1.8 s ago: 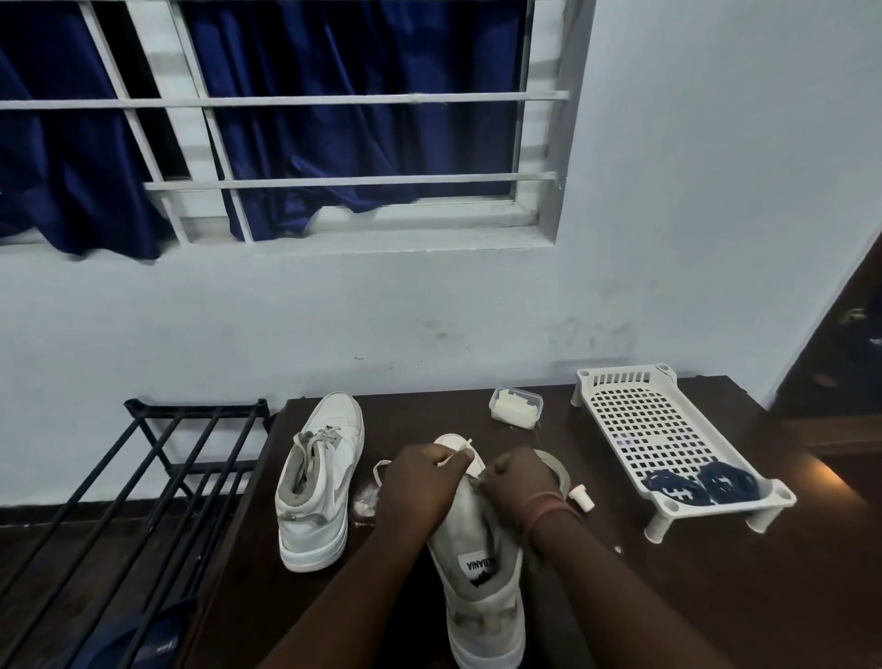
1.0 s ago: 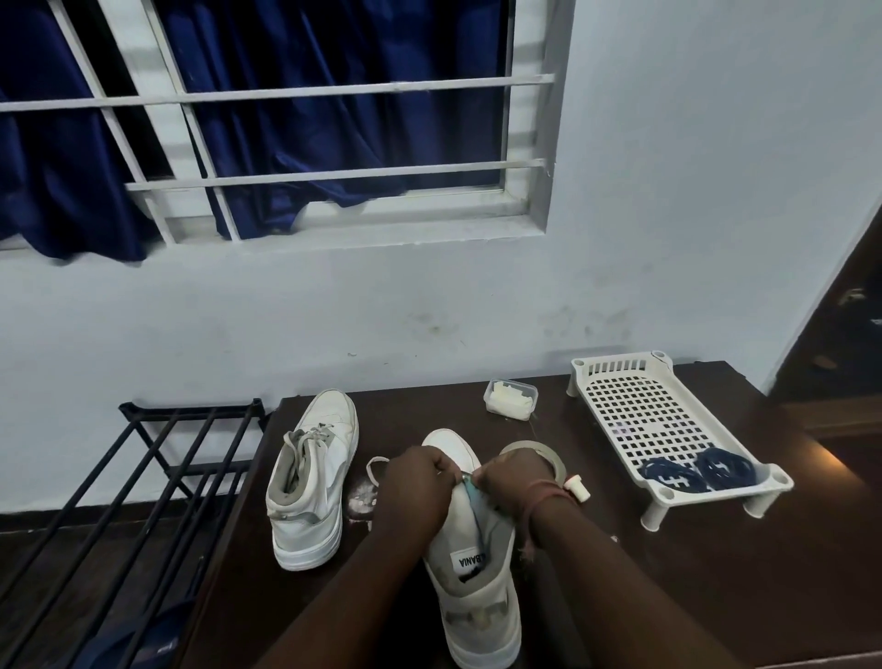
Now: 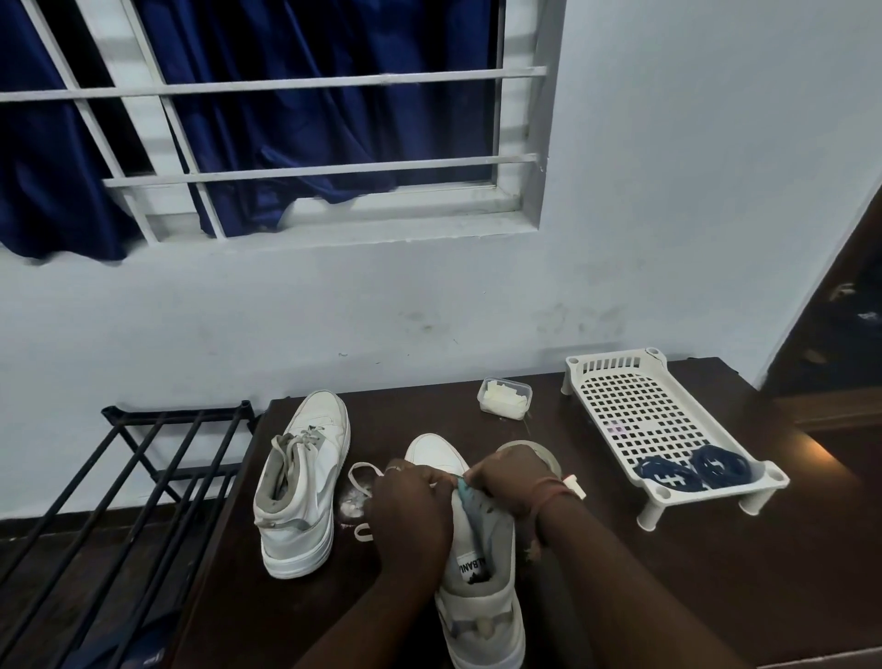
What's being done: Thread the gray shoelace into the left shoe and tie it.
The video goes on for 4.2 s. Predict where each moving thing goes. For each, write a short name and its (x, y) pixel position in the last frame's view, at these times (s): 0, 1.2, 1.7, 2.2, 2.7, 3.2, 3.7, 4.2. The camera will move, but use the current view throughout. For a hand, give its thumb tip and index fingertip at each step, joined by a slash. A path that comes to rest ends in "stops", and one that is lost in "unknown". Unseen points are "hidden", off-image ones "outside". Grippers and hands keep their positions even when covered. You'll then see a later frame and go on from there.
white high-top sneaker: (471, 552) (462, 553) (461, 555) (461, 554) (461, 555) (448, 552) stops
gray shoelace: (452, 479) (430, 480) (470, 473) (479, 467) (447, 484) (466, 478) (438, 475) (434, 476)
left hand: (446, 477)/(443, 489) (451, 506)/(395, 486) (436, 514)/(407, 486) (441, 511)/(420, 503) (441, 513)/(431, 461) (413, 479)/(405, 508) (394, 450)/(405, 490) (337, 350)/(360, 364)
right hand: (480, 481)/(472, 481) (493, 442)/(486, 455) (555, 383)/(550, 393) (569, 392)/(569, 410) (476, 486)/(478, 491) (495, 446)/(521, 467) (454, 474)/(495, 490) (493, 365)/(487, 357)

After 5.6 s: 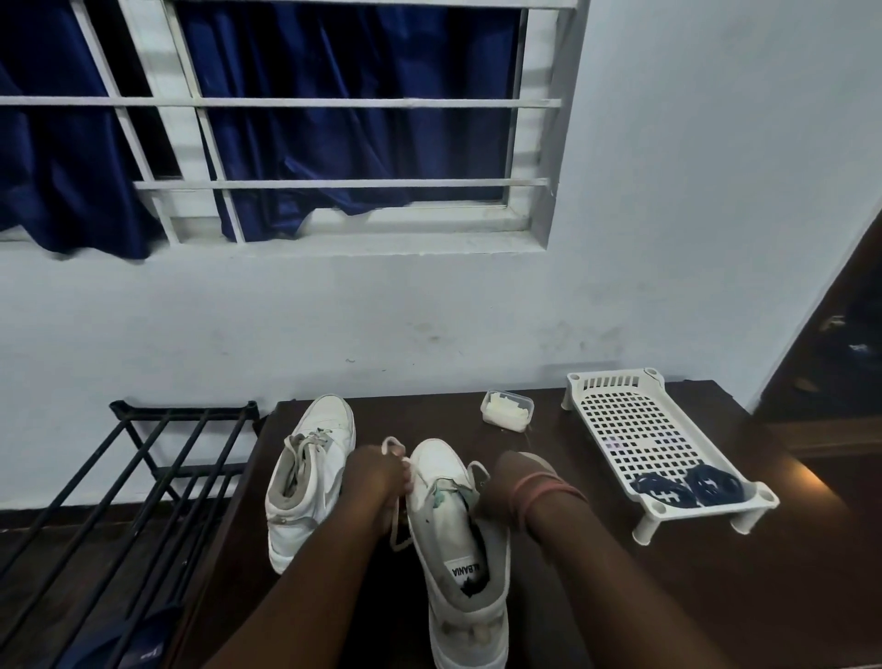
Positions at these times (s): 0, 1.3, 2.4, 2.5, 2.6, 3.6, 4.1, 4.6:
white high-top sneaker: (460, 553) (438, 558) stops
gray shoelace: (413, 476) (456, 469) (434, 226) (447, 213) (448, 207) (445, 162) (445, 169) (432, 384)
left hand: (396, 453)/(403, 457) (429, 429)/(473, 380) (389, 2)/(417, 6) (400, 1)/outside outside outside outside (378, 157)/(389, 168)
right hand: (481, 508)/(496, 499) (431, 418)/(431, 442) outside outside outside outside outside (455, 138)/(443, 139)

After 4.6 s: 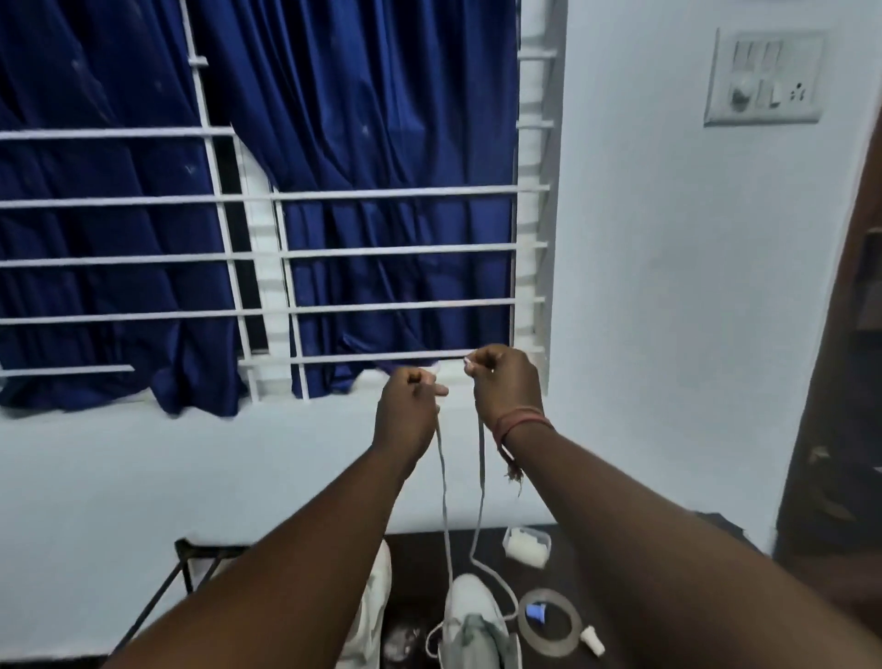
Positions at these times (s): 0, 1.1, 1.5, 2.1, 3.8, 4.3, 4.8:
white high-top sneaker: (478, 643) outside outside outside hidden hidden outside
gray shoelace: (464, 531) (463, 629) (452, 627) (450, 629) (434, 599) (438, 600) (445, 626)
left hand: (426, 377)/(433, 382) (465, 638)/(463, 647) (462, 649)/(458, 656) (446, 664)/(461, 649) (383, 513)/(395, 532) (407, 527)/(415, 552) (457, 611)/(444, 643)
right hand: (473, 366)/(466, 369) (490, 624)/(482, 628) (481, 616)/(479, 627) (479, 623)/(477, 641) unknown

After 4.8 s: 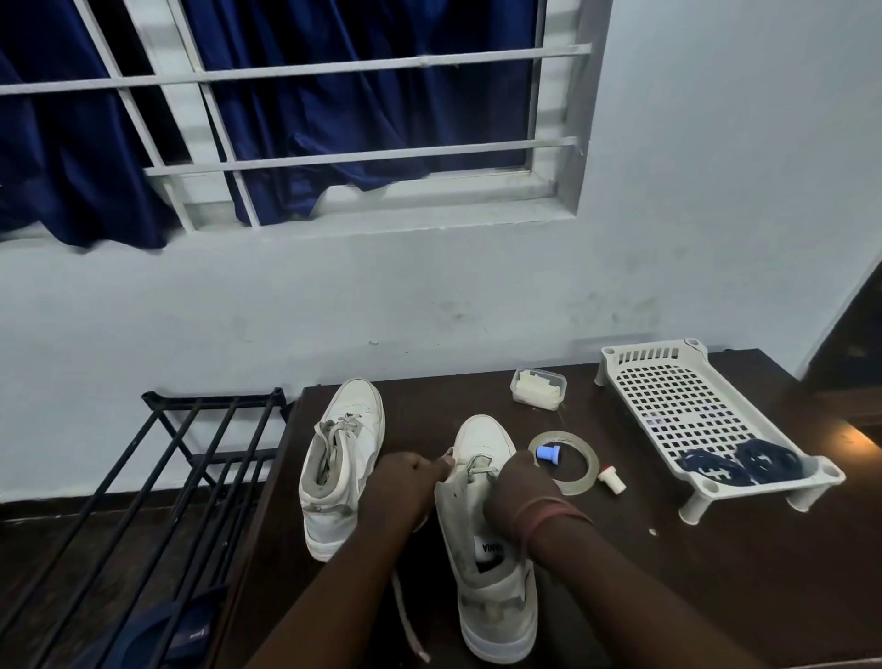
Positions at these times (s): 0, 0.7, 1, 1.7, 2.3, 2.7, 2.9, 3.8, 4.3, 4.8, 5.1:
gray shoelace: (444, 472) (419, 475) (416, 460) (419, 460) (427, 454) (426, 466) (474, 451) (488, 465) (411, 479) stops
left hand: (458, 457)/(443, 489) (435, 397)/(439, 413) (385, 368)/(390, 378) (397, 362)/(399, 398) (403, 360)/(419, 390) (396, 391)/(405, 412) (472, 435)/(470, 373) (487, 459)/(485, 474) (499, 468)/(496, 480) (489, 477)/(490, 463) (493, 476)/(493, 451)
right hand: (503, 484)/(518, 468) (438, 424)/(442, 457) (472, 430)/(486, 457) (512, 396)/(505, 400) (456, 469)/(454, 442) (494, 424)/(490, 438) (497, 446)/(483, 441) (517, 466)/(525, 482) (523, 495)/(518, 490) (504, 466)/(511, 483) (505, 466)/(515, 480)

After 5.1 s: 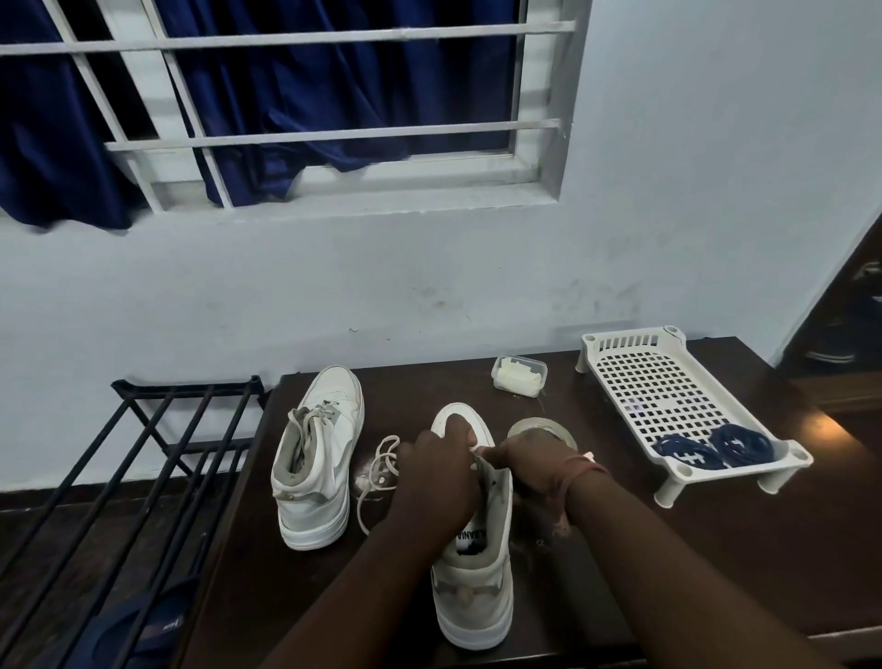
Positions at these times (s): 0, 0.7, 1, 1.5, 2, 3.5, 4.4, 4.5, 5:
gray shoelace: (384, 466) (463, 452) (466, 453) (492, 465) (466, 454) (467, 452) (445, 468) stops
left hand: (471, 463)/(471, 437) (452, 463)/(422, 463) (457, 459)/(427, 464) (435, 462)/(431, 471) (449, 449)/(446, 477) (465, 463)/(439, 485) (421, 490)/(427, 496) (430, 490)/(432, 490) (442, 481)/(447, 484)
right hand: (483, 453)/(493, 466) (516, 394)/(500, 406) (503, 459)/(522, 478) (525, 458)/(544, 460) (502, 451)/(505, 463) (499, 419)/(485, 404) (466, 463)/(463, 473) (464, 465)/(461, 470) (465, 462)/(456, 455)

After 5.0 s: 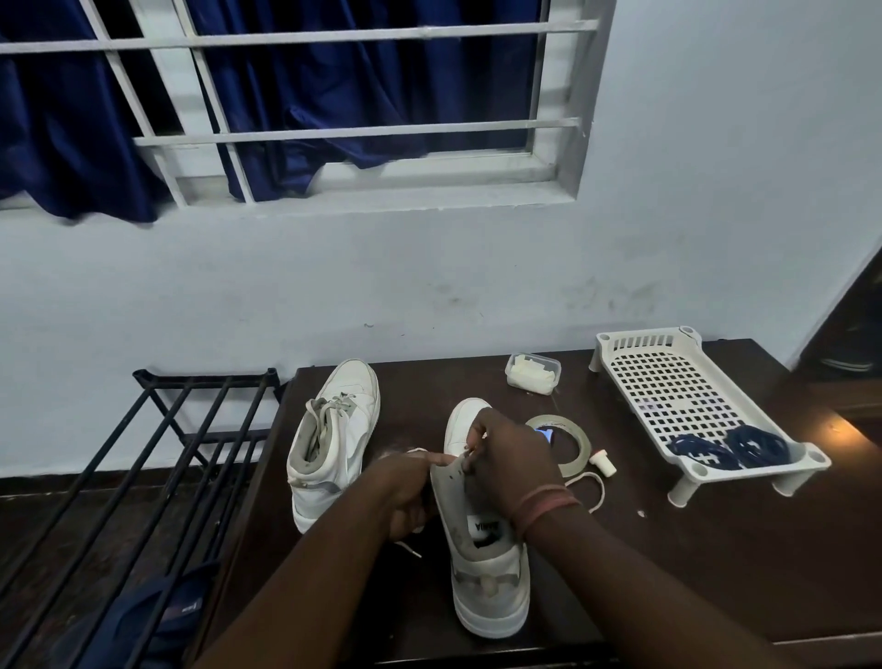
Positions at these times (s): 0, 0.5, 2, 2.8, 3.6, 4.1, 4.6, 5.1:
gray shoelace: (462, 459) (419, 480) (423, 510) (430, 471) (463, 442) (467, 449) (483, 454) (490, 459)
left hand: (458, 474)/(463, 477) (393, 410)/(402, 422) (434, 453)/(428, 468) (427, 376)/(441, 351) (460, 420)/(474, 413) (471, 433)/(482, 427) (472, 455)/(465, 468) (485, 459)/(479, 475)
right hand: (481, 456)/(472, 448) (498, 465)/(513, 448) (497, 465)/(505, 470) (438, 394)/(426, 440) (480, 418)/(481, 413) (478, 437)/(495, 431) (513, 471)/(509, 471) (503, 476)/(506, 473)

